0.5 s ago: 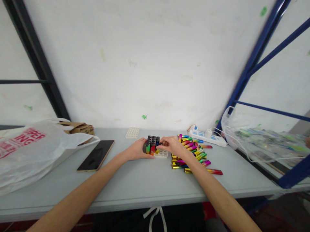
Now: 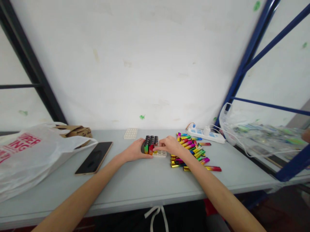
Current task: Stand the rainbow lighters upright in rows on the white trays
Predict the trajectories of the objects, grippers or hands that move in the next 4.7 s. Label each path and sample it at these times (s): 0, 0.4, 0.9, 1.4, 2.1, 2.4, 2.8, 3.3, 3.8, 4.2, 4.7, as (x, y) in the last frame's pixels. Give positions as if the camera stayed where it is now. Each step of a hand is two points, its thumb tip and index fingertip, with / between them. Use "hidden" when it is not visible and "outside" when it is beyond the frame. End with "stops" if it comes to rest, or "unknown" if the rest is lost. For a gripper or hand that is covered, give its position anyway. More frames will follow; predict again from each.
red and gold lighter: hidden (167, 141) (167, 134) (166, 135) (164, 139) (166, 139) (160, 145) (156, 149) stops
dark green and gold lighter: hidden hidden hidden hidden hidden hidden hidden hidden hidden (173, 143) (172, 133)
right hand: (154, 146)/(163, 148) (170, 140)/(168, 137) (167, 136)/(166, 136) (163, 133)/(163, 132) (159, 136)/(164, 143) (160, 136)/(164, 142) (158, 140)/(160, 143) (156, 148)/(157, 149) (171, 135)/(169, 137) (174, 144)/(172, 144) (171, 130)/(170, 132)

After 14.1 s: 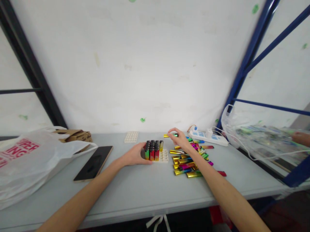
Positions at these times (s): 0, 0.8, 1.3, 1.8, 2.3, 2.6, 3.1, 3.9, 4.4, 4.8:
green and gold lighter: (170, 135) (172, 137) (172, 136) (172, 138) (166, 145) (162, 148) stops
silver and gold lighter: hidden hidden hidden hidden hidden hidden hidden (173, 146) (176, 139) (171, 138)
right hand: (168, 134)/(168, 134) (167, 134)/(171, 143) (166, 134)/(170, 142) (166, 135)/(170, 142) (161, 141)/(168, 146) (160, 146)/(165, 150) (175, 129)/(181, 142) (174, 149)/(175, 149) (172, 132)/(172, 139) (167, 134)/(171, 142)

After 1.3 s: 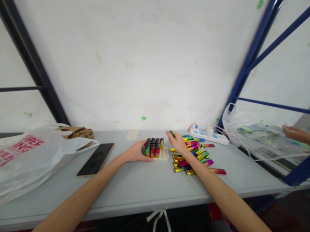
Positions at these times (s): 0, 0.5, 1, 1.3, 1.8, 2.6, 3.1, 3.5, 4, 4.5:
green and gold lighter: (172, 135) (172, 136) (166, 143) (162, 146) stops
silver and gold lighter: hidden hidden hidden hidden hidden (174, 144) (176, 137) (172, 136) stops
right hand: (167, 132)/(171, 141) (166, 134)/(171, 140) (162, 139)/(169, 144) (160, 144)/(166, 148) (176, 127)/(181, 140) (175, 147)/(176, 147) (172, 131)/(173, 137) (167, 132)/(171, 141) (166, 136)/(171, 143) (166, 137)/(171, 143)

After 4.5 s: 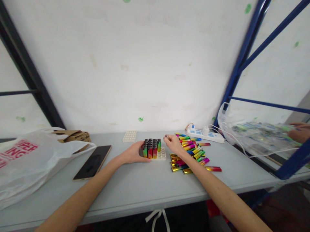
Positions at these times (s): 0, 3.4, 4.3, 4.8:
silver and gold lighter: (168, 138) (159, 149) stops
blue and gold lighter: hidden (175, 141) (170, 139) (170, 136)
right hand: (163, 137)/(168, 143) (172, 137)/(170, 137) (169, 136)/(173, 137) (169, 137)/(170, 135)

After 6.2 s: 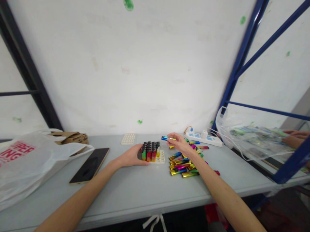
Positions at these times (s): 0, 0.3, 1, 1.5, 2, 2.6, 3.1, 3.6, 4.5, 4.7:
right hand: (167, 140)/(168, 138) (167, 140)/(166, 137) (168, 137)/(167, 137) (168, 137)/(164, 137) (168, 137)/(166, 139) (168, 137)/(166, 140) (171, 132)/(171, 142) (171, 135)/(173, 144) (168, 135)/(171, 146) (167, 135)/(163, 143)

